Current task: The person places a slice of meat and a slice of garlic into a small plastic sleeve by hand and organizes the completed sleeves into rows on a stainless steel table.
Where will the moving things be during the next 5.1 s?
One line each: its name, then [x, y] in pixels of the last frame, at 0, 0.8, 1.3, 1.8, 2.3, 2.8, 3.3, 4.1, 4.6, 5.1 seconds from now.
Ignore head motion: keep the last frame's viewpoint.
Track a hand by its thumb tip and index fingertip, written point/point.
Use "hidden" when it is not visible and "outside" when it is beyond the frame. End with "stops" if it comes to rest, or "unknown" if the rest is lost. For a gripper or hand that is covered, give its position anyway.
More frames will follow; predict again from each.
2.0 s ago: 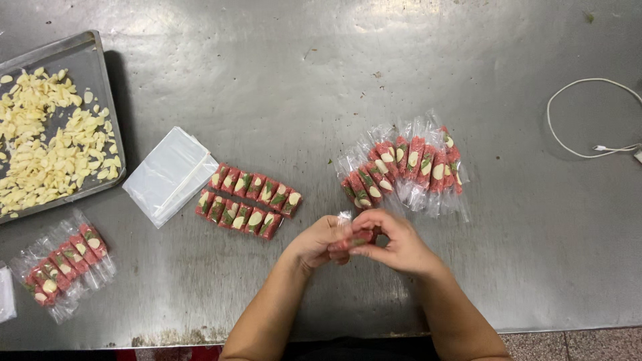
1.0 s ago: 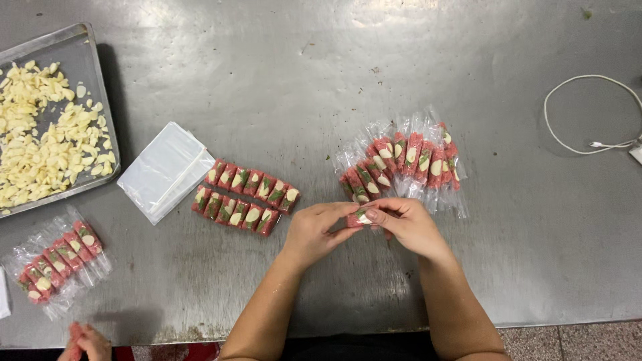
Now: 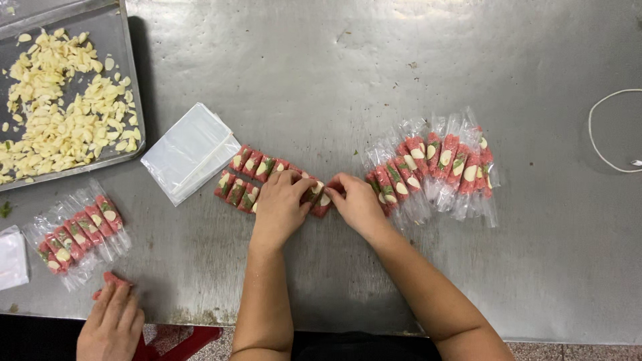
wrapped meat roll with garlic: [385, 186] [384, 181] [387, 188] [363, 197] [368, 203] [380, 208] [380, 211] [381, 214] [372, 222] [370, 236]
left hand: [309, 200]/[313, 183] [329, 214]/[322, 182] [357, 203]/[353, 193] [358, 200]/[363, 183] [363, 205]/[369, 194] [355, 198]/[351, 218] [359, 203]/[358, 218] [370, 208]/[362, 214] [358, 204]/[365, 226] [372, 221]/[366, 236]
right hand: [330, 190]/[332, 185] [377, 193]/[393, 186] [385, 198]/[398, 190] [396, 215]/[401, 175] [397, 202]/[385, 210] [404, 198]/[388, 202] [403, 198]/[392, 218] [377, 219]/[369, 209] [377, 231]/[370, 216] [371, 248]/[372, 214]

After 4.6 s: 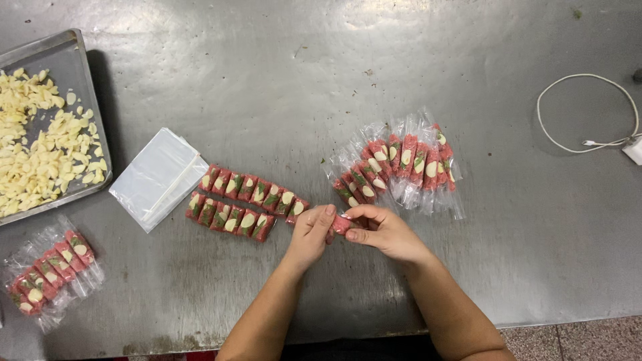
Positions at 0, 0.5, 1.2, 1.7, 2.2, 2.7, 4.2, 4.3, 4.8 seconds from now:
wrapped meat roll with garlic: [298, 209] [298, 209] [298, 209] [298, 209] [292, 207] [293, 199] [278, 174] stops
wrapped meat roll with garlic: [343, 226] [342, 239] [355, 220] [318, 215] [312, 212] [308, 204] [291, 176] stops
row of six wrapped meat rolls: [230, 218] [230, 218] [230, 218] [230, 218] [230, 218] [230, 218] [223, 218] [223, 218] [210, 196]
row of seven wrapped meat rolls: [247, 188] [247, 188] [247, 188] [247, 188] [247, 188] [243, 184] [223, 171] stops
left hand: [328, 210]/[338, 230] [344, 225]/[341, 239] [354, 231]/[353, 209] [282, 200]/[279, 186] [294, 223]/[297, 188] [288, 213]/[291, 179] [223, 223]/[223, 193] [234, 238]/[232, 204] [228, 208]/[219, 182]
right hand: [350, 233]/[342, 220] [344, 250]/[342, 217] [358, 224]/[353, 217] [320, 211]/[323, 209] [311, 203]/[319, 192] [307, 220]/[309, 186] [258, 240]/[260, 211] [255, 247]/[252, 222] [251, 211]/[241, 197]

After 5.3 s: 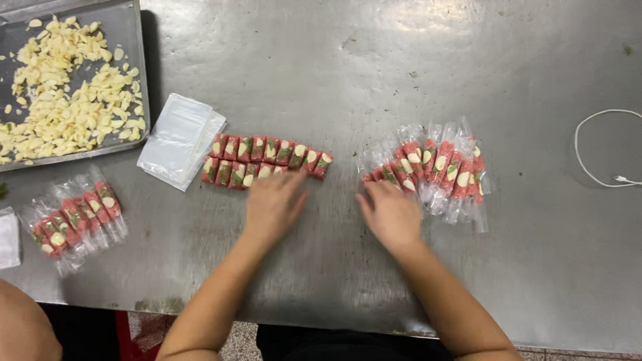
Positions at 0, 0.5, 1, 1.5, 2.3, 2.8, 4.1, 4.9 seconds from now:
wrapped meat roll with garlic: [370, 183] [380, 198] [391, 199] [395, 207] [398, 219] [401, 212] [386, 224] [406, 223]
left hand: [308, 196]/[302, 168] [375, 195]/[374, 189] [372, 196]/[379, 187] [359, 197]/[365, 216] [364, 208]/[369, 214] [376, 208]/[370, 210] [369, 201]/[363, 224] [382, 237]/[405, 220]
right hand: [358, 199]/[365, 187] [375, 206]/[389, 197] [409, 198]/[393, 204] [419, 199]/[402, 213] [407, 204]/[392, 229] [406, 211]/[391, 203] [381, 236]/[381, 216] [382, 233]/[383, 223]

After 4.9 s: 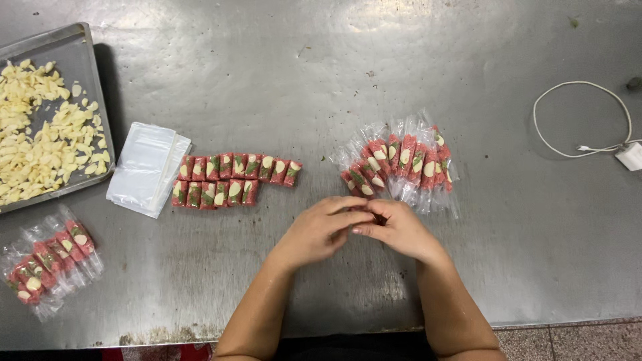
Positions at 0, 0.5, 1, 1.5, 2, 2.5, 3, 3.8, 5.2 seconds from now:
wrapped meat roll with garlic: [369, 218] [297, 209] [277, 200] [259, 192] stops
wrapped meat roll with garlic: [350, 183] [350, 183] [350, 183] [347, 182] [354, 189] [338, 195] [353, 212] [348, 215] [342, 225]
left hand: [354, 235]/[371, 216] [287, 217]/[280, 195] [271, 209]/[255, 177] [266, 204]/[260, 177] [328, 211]/[313, 184] [335, 199]/[338, 185] [329, 205]/[328, 222] [327, 211]/[328, 212] [332, 212]/[326, 228]
right hand: [356, 231]/[357, 221] [302, 203]/[303, 201] [264, 189]/[272, 188] [338, 189]/[344, 178] [354, 199]/[364, 188] [368, 201]/[346, 188] [380, 199]/[370, 217] [367, 199]/[348, 225] [351, 228]/[343, 221]

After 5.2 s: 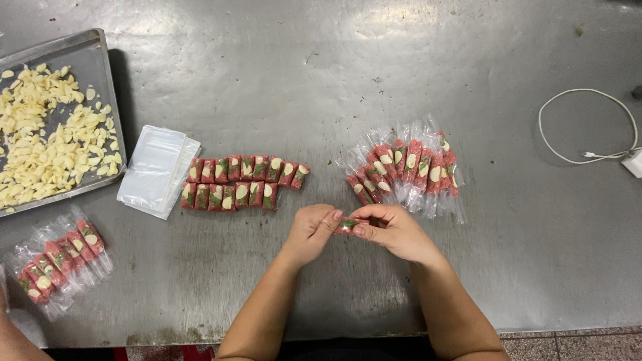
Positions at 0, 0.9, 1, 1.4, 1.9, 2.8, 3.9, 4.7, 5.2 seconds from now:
wrapped meat roll with garlic: [348, 226] [353, 239] [355, 239] [361, 219] [353, 218] [342, 210] hidden [285, 199] [285, 199]
wrapped meat roll with garlic: [359, 190] [359, 190] [359, 190] [359, 190] [359, 190] [359, 190] hidden [355, 204] [354, 200]
left hand: [338, 212]/[333, 228] [345, 227]/[344, 241] [353, 229]/[351, 241] [362, 234]/[367, 209] [360, 232]/[356, 205] [352, 222]/[345, 192] [288, 209]/[282, 197] [338, 197]/[343, 186] [325, 197]/[331, 187]
right hand: [357, 229]/[349, 222] [348, 254]/[338, 215] [354, 255]/[346, 232] [358, 225]/[353, 221] [365, 213]/[359, 207] [356, 206]/[359, 184] [332, 188]/[335, 180] [352, 212]/[361, 198] [374, 204]/[360, 207]

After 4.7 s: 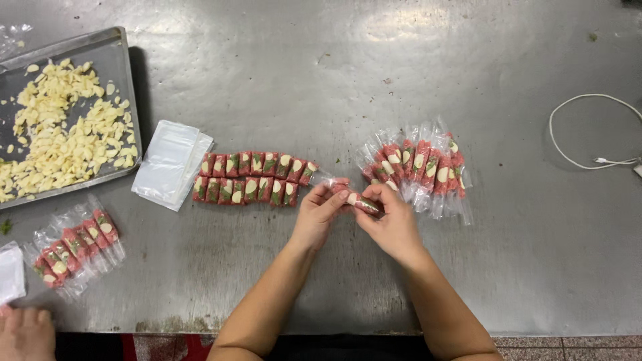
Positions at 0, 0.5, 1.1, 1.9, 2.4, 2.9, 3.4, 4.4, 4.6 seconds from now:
wrapped meat roll with garlic: [358, 201] [358, 198] [348, 195] [341, 200] [341, 201] [345, 193] [364, 210] [364, 226] [362, 226]
left hand: [343, 194]/[348, 184] [330, 194]/[337, 185] [316, 190]/[341, 196] [328, 201]/[334, 191] [332, 203]/[336, 194] [323, 194]/[335, 192] [336, 199]/[355, 206] [344, 223]/[340, 229] [343, 221]/[339, 227]
right hand: [356, 210]/[365, 196] [379, 203]/[365, 206] [400, 204]/[368, 196] [402, 200]/[403, 189] [378, 215]/[377, 204] [401, 200]/[394, 192] [397, 202]/[382, 219] [384, 205]/[375, 229] [373, 211]/[369, 231]

